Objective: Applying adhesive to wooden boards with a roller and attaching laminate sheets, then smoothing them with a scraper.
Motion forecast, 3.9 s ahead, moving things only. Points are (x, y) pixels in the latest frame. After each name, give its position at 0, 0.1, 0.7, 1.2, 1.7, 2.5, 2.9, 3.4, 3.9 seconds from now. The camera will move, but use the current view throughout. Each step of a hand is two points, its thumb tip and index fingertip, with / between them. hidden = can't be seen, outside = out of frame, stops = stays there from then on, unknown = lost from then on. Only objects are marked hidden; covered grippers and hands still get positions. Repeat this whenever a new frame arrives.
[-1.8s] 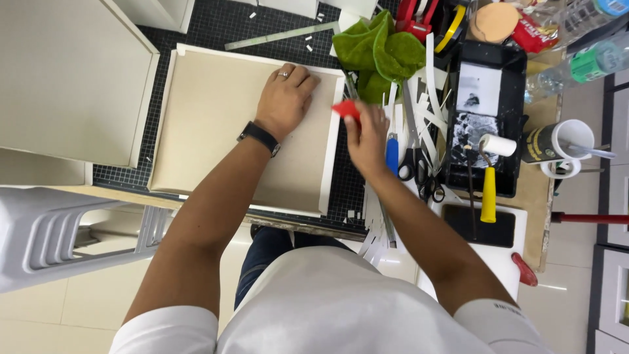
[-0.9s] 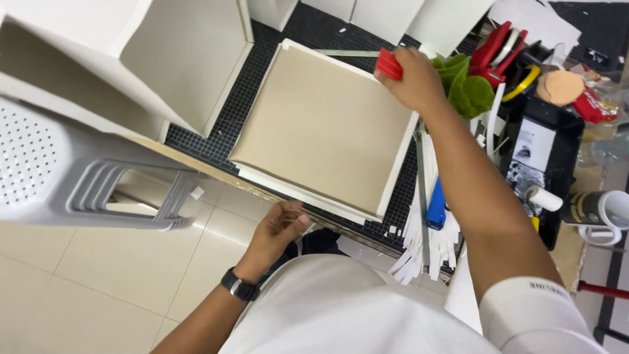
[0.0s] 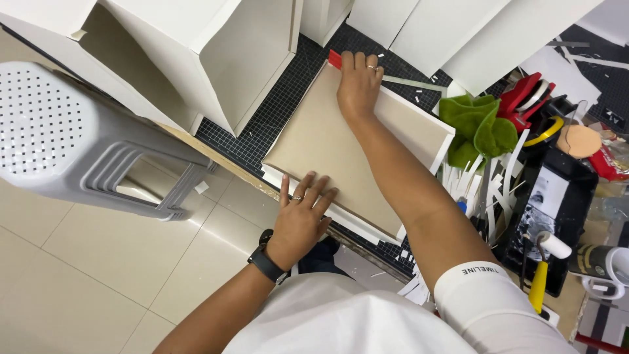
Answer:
red plastic scraper: (336, 60) (336, 60) (348, 56) (395, 91) (433, 108) (375, 237) (493, 258) (449, 214) (465, 122)
beige board with white laminate edges: (356, 149) (356, 149) (356, 149) (355, 146) (373, 132) (382, 158) (377, 149) (389, 143) (397, 142)
left hand: (325, 218)/(334, 192) (325, 217)/(335, 190) (332, 215)/(332, 206) (340, 201)/(298, 197) (324, 166)/(309, 156) (420, 96)/(409, 97) (410, 88)/(415, 90) (440, 138)/(447, 120) (439, 138)/(446, 122)
right hand: (356, 70)/(346, 60) (356, 71)/(345, 61) (359, 64)/(357, 54) (381, 111)/(395, 107) (407, 130)/(452, 124) (365, 223)/(361, 230) (466, 252)/(469, 249) (445, 218)/(449, 206) (471, 132)/(473, 115)

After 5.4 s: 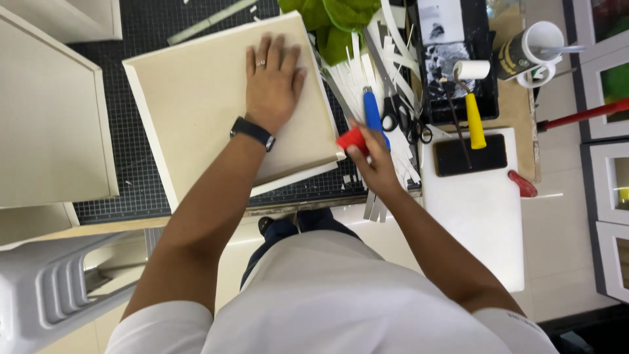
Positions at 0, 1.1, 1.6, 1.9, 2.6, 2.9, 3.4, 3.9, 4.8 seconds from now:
red plastic scraper: (352, 141) (358, 167) (348, 170) (357, 161) (406, 138) (399, 138) (400, 149) stops
small black scissors: (420, 126) (420, 126) (420, 126) (420, 126) (420, 126) (420, 126) (415, 125) (353, 178) (337, 175)
left hand: (303, 69)/(298, 46) (347, 129)/(328, 99) (330, 124)/(336, 122) (330, 123)/(339, 117) (347, 136)/(353, 121) (346, 136)/(341, 126) (337, 166)/(335, 149) (339, 161)/(338, 145) (339, 160)/(336, 145)
right hand: (351, 146)/(351, 121) (364, 158)/(364, 142) (352, 161)/(351, 141) (357, 160)/(362, 139) (414, 138)/(423, 133) (412, 137)/(420, 130) (418, 135)/(436, 128) (341, 189)/(350, 192) (327, 184)/(338, 191)

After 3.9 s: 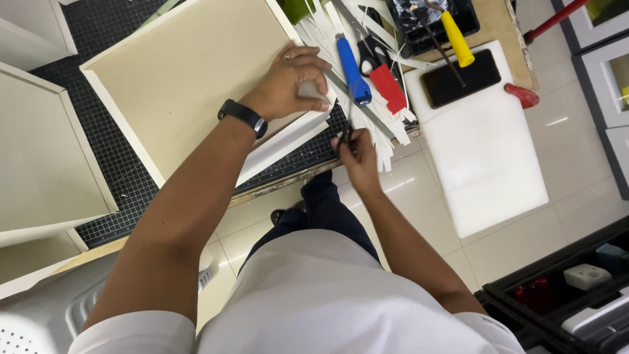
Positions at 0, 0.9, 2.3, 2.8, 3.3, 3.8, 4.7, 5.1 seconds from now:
small black scissors: (347, 128) (330, 128) (329, 126) (329, 125) (329, 122) (350, 109) (385, 64) (385, 64)
glue roller with yellow handle: (449, 22) (449, 22) (449, 22) (449, 22) (449, 22) (449, 22) (447, 13) (453, 7)
left hand: (328, 111)/(323, 96) (328, 110)/(320, 95) (326, 110)/(320, 96) (327, 110)/(319, 97) (326, 109)/(320, 95) (327, 110)/(321, 97) (339, 107)/(325, 47) (337, 121)/(326, 65)
right hand: (339, 143)/(348, 144) (323, 142)/(336, 145) (321, 143)/(333, 145) (317, 142)/(334, 145) (320, 139)/(333, 143) (336, 122)/(346, 133) (455, 28)/(468, 14) (461, 22)/(464, 1)

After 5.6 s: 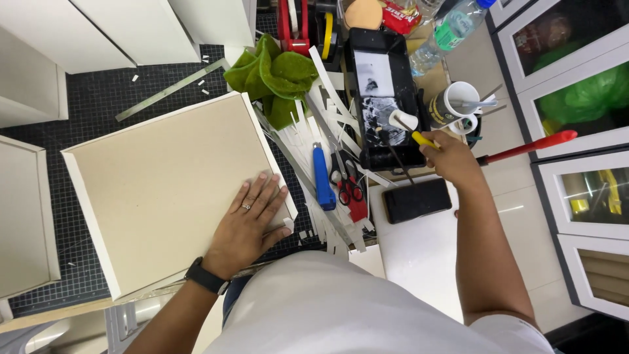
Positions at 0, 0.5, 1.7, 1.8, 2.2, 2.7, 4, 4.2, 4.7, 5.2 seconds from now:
glue roller with yellow handle: (416, 136) (382, 94) (399, 114) (400, 103) (396, 101) (268, 164) (241, 137) (236, 128) (230, 121) (241, 157)
left hand: (291, 232)/(287, 189) (292, 231)/(288, 188) (293, 227)/(288, 188) (292, 227)/(289, 188) (295, 230)/(289, 188) (292, 231)/(289, 188) (219, 50)/(247, 73) (222, 56)/(246, 80) (216, 56)/(235, 71) (219, 57)/(242, 71)
right hand: (424, 146)/(425, 136) (385, 106)/(384, 93) (403, 122)/(400, 113) (405, 112)/(403, 102) (405, 112)/(405, 99) (303, 182)/(303, 169) (288, 161)/(280, 141) (279, 153)/(274, 131) (276, 145)/(269, 123) (290, 179)/(284, 160)

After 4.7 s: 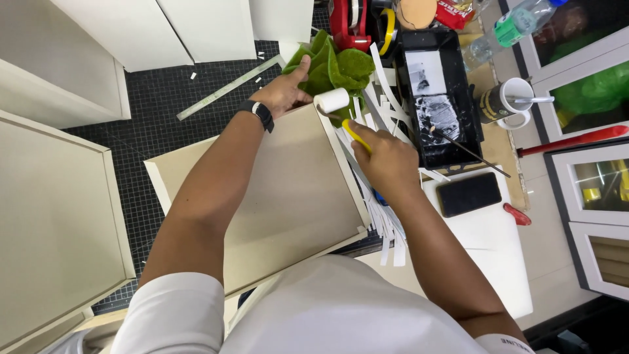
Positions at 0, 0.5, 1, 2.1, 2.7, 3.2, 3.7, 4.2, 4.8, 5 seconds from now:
glue roller with yellow handle: (347, 125) (364, 160) (362, 172) (391, 233) (397, 235) (407, 244) (391, 234) (434, 224) (436, 140) (436, 143)
left hand: (306, 57)/(304, 69) (313, 59)/(314, 69) (367, 86)/(330, 115) (385, 136)/(346, 143) (390, 147)/(351, 153) (389, 148)/(357, 151) (391, 147)/(360, 150) (393, 165)/(362, 175) (299, 185)/(302, 163) (300, 199)/(302, 173)
right hand: (357, 144)/(351, 123) (378, 178)/(369, 159) (376, 196)/(371, 172) (414, 261)/(402, 236) (421, 268)/(412, 242) (430, 271)/(422, 248) (413, 262)/(404, 239) (449, 254)/(449, 231) (431, 166)/(429, 158) (402, 179)/(405, 175)

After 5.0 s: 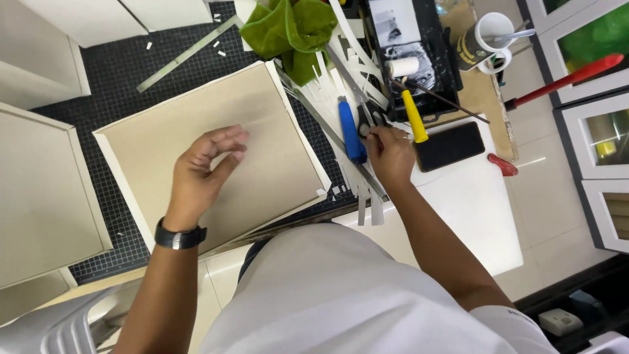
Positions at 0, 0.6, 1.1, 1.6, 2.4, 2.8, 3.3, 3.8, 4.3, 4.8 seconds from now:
red plastic scraper: (384, 153) (382, 146) (384, 132) (363, 139) (273, 65) (280, 85) (311, 146) (332, 185) (348, 206) (338, 205)
left hand: (242, 156)/(239, 127) (259, 164)/(247, 147) (257, 161)/(246, 145) (248, 152)/(266, 139) (272, 136)/(264, 112) (271, 134)/(264, 110) (272, 133)/(263, 109) (269, 133)/(262, 111) (234, 123)/(229, 103) (273, 158)/(272, 140)
right hand: (371, 137)/(372, 132) (383, 156)/(396, 142) (377, 142)/(394, 138) (371, 143)/(372, 130) (274, 71)/(274, 54) (282, 92)/(281, 79) (314, 152)/(309, 143) (331, 190)/(330, 181) (346, 206)/(353, 205) (332, 210)/(337, 194)

